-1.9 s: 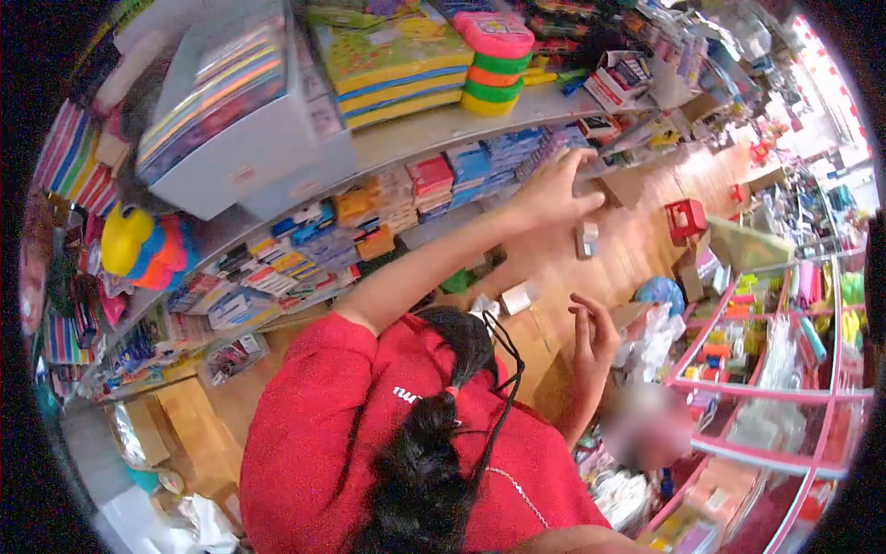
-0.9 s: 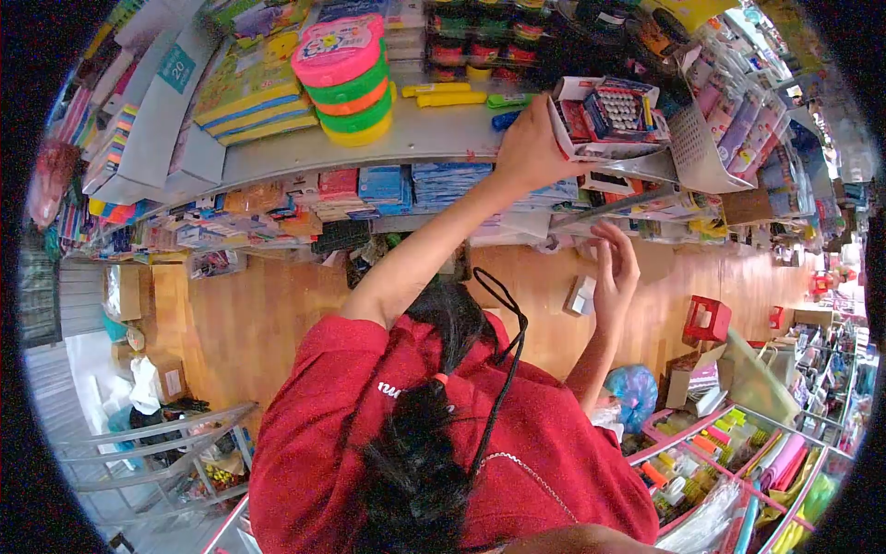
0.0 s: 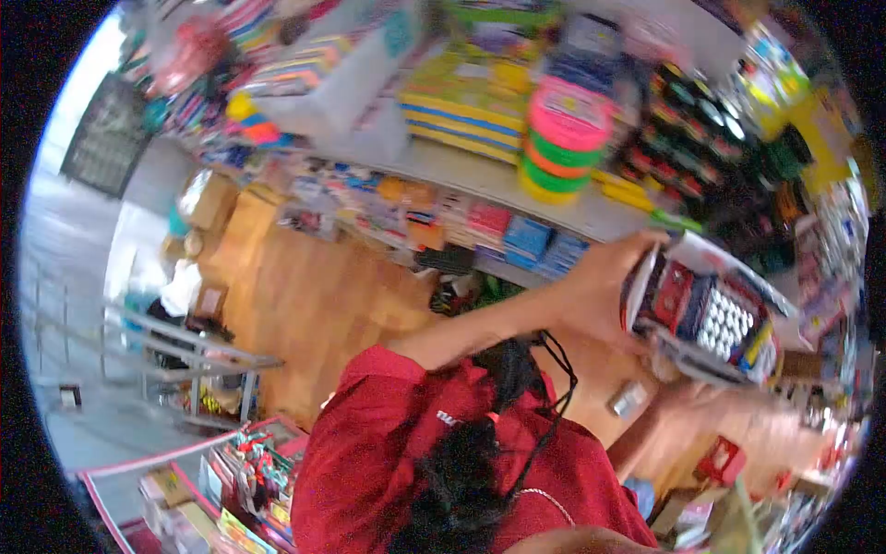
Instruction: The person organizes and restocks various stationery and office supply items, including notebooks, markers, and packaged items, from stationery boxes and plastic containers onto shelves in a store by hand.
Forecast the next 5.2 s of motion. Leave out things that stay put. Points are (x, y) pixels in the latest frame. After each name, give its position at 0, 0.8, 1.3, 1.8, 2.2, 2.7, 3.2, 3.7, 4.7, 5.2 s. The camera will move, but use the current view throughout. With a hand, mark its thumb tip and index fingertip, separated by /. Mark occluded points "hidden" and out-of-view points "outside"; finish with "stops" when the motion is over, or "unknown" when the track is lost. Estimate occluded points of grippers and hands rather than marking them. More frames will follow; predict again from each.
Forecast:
white NP battery display box: (706, 313) (200, 281) (168, 235) (145, 192) (146, 162) (154, 139) (156, 144) (165, 135) (170, 129) (174, 129)
small open blue box of batteries: (728, 325) (198, 278) (166, 234) (141, 194) (143, 161) (153, 138) (154, 146) (164, 130) (170, 124) (174, 122)
left hand: (638, 349)/(659, 233) (187, 333)/(155, 284) (152, 275)/(138, 253) (146, 219)/(135, 205) (138, 182)/(142, 159) (151, 156)/(153, 131) (153, 158)/(158, 130) (166, 143)/(168, 114) (166, 139)/(166, 114) (163, 120)/(165, 115)
right hand: (719, 376)/(736, 374) (293, 213)/(296, 206) (208, 169)/(221, 169) (162, 194)/(167, 157) (155, 173)/(173, 143) (156, 153)/(169, 129) (164, 171)/(177, 145) (173, 161)/(182, 145) (174, 151)/(184, 132) (172, 147)/(179, 131)

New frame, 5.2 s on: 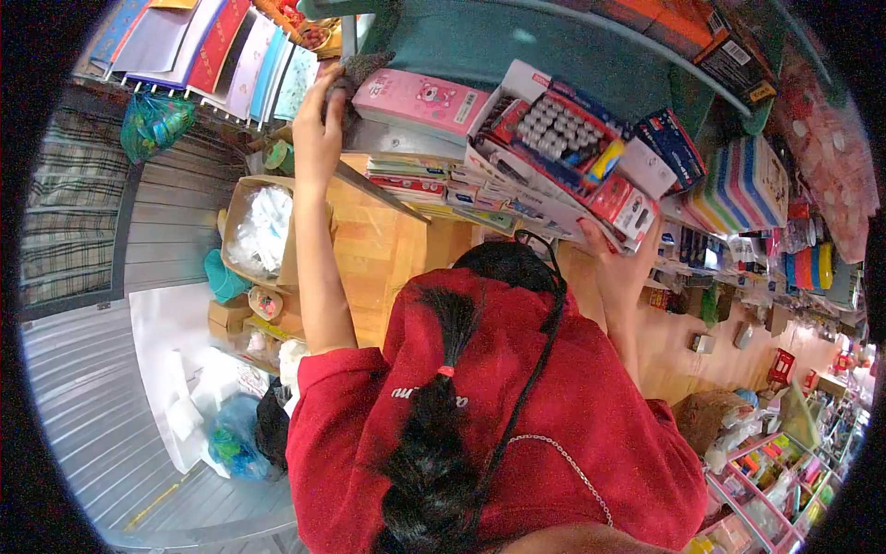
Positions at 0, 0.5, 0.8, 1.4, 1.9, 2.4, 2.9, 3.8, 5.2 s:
white NP battery display box: (568, 158) (567, 154) (564, 147) (557, 142) stops
small open blue box of batteries: (569, 134) (568, 128) (563, 122) (547, 111) (547, 107) (549, 107) (553, 109) (558, 111) (507, 110)
dark gray cleaning cloth: (352, 86) (390, 113) (376, 110) (432, 141) (440, 127) (417, 157) (339, 138) (369, 101) (434, 138)
pink bear pencil case box: (421, 102) (421, 102) (417, 106) (411, 100) (401, 101) stops
left hand: (339, 93)/(332, 76) (415, 122)/(413, 69) (389, 119)/(400, 71) (463, 153)/(455, 101) (491, 159)/(488, 141) (425, 144)/(431, 113) (326, 105)/(306, 84) (404, 108)/(395, 32) (449, 135)/(458, 120)
right hand: (578, 224)/(647, 194) (581, 218)/(651, 199) (584, 212)/(639, 201) (570, 199)/(642, 183) (575, 196)/(645, 177) (579, 212)/(651, 176) (610, 220)/(663, 198) (579, 210)/(640, 186) (580, 211)/(640, 186)

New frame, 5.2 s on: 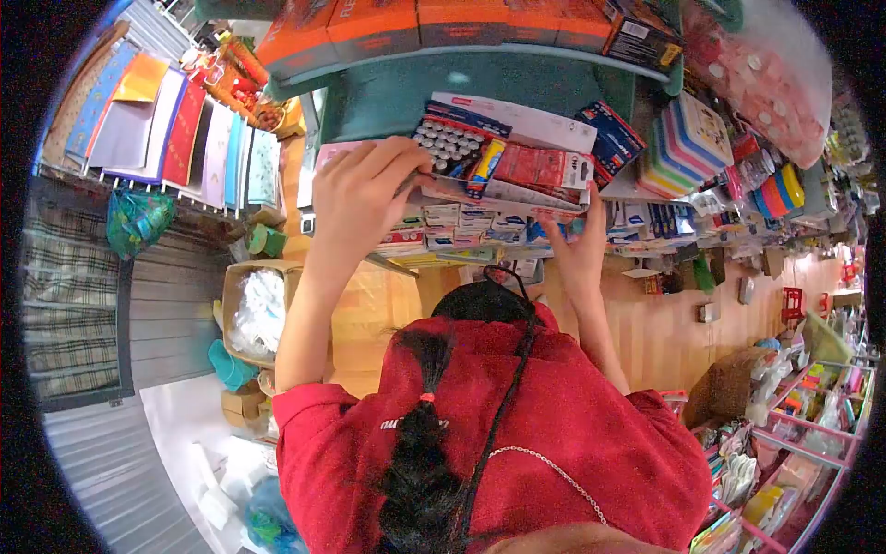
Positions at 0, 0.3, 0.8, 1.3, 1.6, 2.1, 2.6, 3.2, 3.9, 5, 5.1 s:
white NP battery display box: (509, 159) (506, 157) (506, 154) (503, 147) (463, 132) (418, 100) (401, 99) (391, 101) (413, 76) (322, 125) (322, 125)
small open blue box of batteries: (458, 147) (348, 189) (323, 219) (318, 220) (308, 228) (289, 232) (280, 222) (278, 225) (269, 251) (336, 228) (366, 227)
dark gray cleaning cloth: (404, 184) (311, 241) (295, 267) (291, 269) (282, 278) (263, 280) (253, 269) (253, 272) (255, 298) hidden hidden
left hand: (415, 178)/(420, 164) (322, 226)/(318, 217) (304, 252)/(296, 245) (300, 253)/(293, 247) (290, 262)/(281, 256) (273, 265)/(262, 258) (263, 254)/(255, 249) (263, 256)/(253, 250) (265, 283)/(252, 281) (311, 268)/(307, 258) (325, 261)/(325, 249)
right hand: (545, 217)/(590, 179) (528, 219)/(592, 172) (540, 208)/(589, 178) (549, 200)/(603, 168) (519, 168)/(565, 130) (470, 109)/(506, 65) (448, 74)/(451, 67) (443, 66)/(443, 80) (470, 43)/(462, 50) (407, 271)/(353, 172) (415, 276)/(365, 182)

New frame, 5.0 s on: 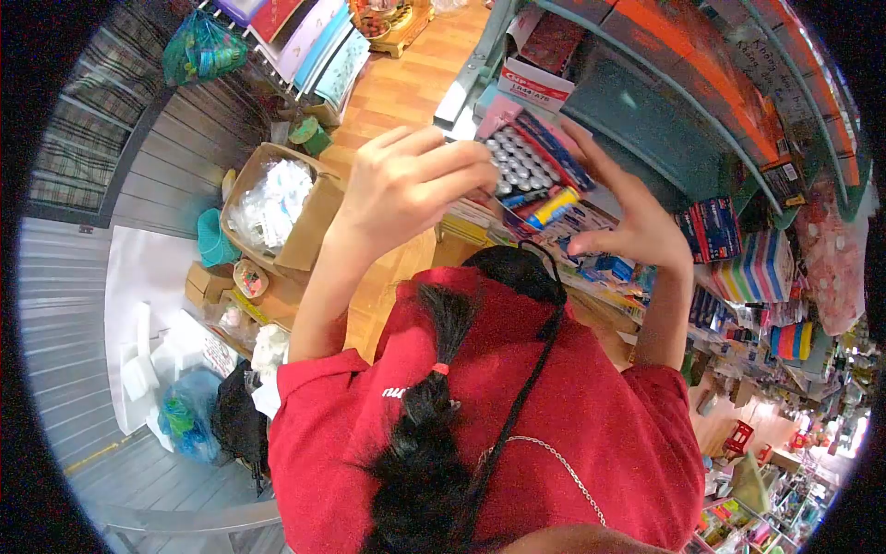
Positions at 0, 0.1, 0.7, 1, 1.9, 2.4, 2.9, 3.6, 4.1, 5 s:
small open blue box of batteries: (533, 169) (565, 188) (607, 98) (617, 95) (559, 39) (552, 46) stops
dark gray cleaning cloth: hidden hidden (469, 146) (481, 127) (481, 130) (476, 125) (439, 148) (464, 190) (535, 200) (566, 163)
pink bear pencil case box: (519, 122) (519, 122) (519, 122) (519, 122) (519, 122) (519, 122) (535, 142) (543, 148) (641, 185) (669, 189)
left hand: (467, 190)/(477, 177) (495, 192)/(510, 181) (506, 90)/(489, 55) (523, 85)/(499, 50) (523, 77)/(501, 48) (509, 67)/(489, 46) (458, 86)/(446, 76) (485, 141)/(472, 123) (549, 163)/(549, 151) (607, 187)/(620, 159)
right hand: (567, 251)/(569, 128) (563, 259)/(573, 144) (604, 131)/(614, 123) (625, 118)/(622, 115) (543, 52)/(566, 46) (546, 174)/(590, 112) (547, 174)/(580, 119) (551, 188)/(574, 145) (633, 216)/(661, 173) (715, 229)/(741, 197)

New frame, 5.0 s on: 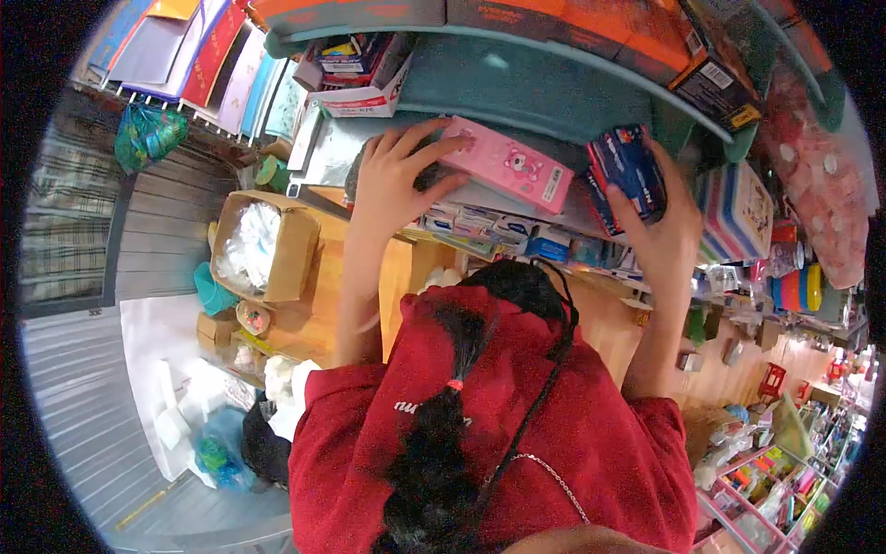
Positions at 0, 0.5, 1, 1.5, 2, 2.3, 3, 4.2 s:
small navy and red battery pack: (630, 170) (459, 44) (464, 51) (435, 48) (436, 54) (436, 54) (436, 54) hidden
small navy and red battery pack: (601, 199) (601, 199) (601, 199) (601, 199) (616, 196) (617, 194) (609, 196) (456, 56)
left hand: (460, 179)/(463, 143) (429, 172)/(429, 144) (421, 175)/(426, 145) (422, 174)/(427, 144) (423, 172)/(430, 144) (420, 174)/(428, 145) (589, 235)/(614, 189) (466, 79)/(460, 27)
right hand: (615, 188)/(648, 134) (455, 74)/(479, 35) (451, 74)/(475, 30) (429, 69)/(450, 30) (614, 210)/(641, 160) (605, 220)/(628, 164) (592, 228)/(627, 186) (616, 235)/(628, 203)

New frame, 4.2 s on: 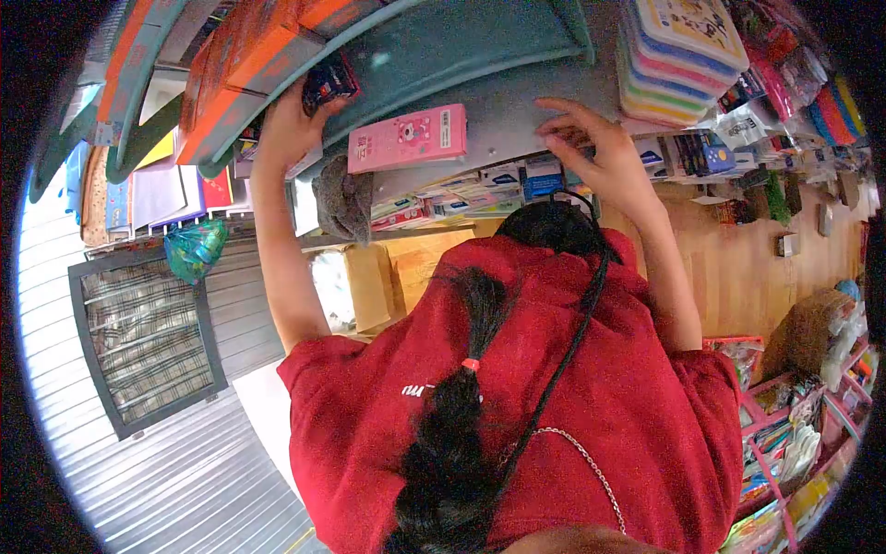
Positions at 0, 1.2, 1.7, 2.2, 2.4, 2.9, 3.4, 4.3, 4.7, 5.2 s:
long navy NP heavy duty battery box: (739, 91) (739, 91) (739, 91) (739, 91) (739, 91) (739, 91) (739, 91) (763, 75) (807, 173) (779, 184)
left hand: (341, 98)/(312, 65) (319, 96)/(302, 69) (318, 94)/(304, 75) (306, 104)/(307, 77) (305, 108)/(306, 78) (313, 105)/(308, 79) (320, 100)/(311, 74) (325, 128)/(300, 102) (343, 114)/(308, 63) (341, 84)/(339, 51)
right hand: (551, 142)/(544, 102) (476, 100)/(462, 79) (333, 121)/(309, 70) (338, 126)/(317, 71) (336, 130)/(319, 65) (339, 123)/(318, 66) (573, 156)/(558, 118) (755, 110)/(787, 100) (798, 218)/(827, 210) (767, 242)/(798, 220)

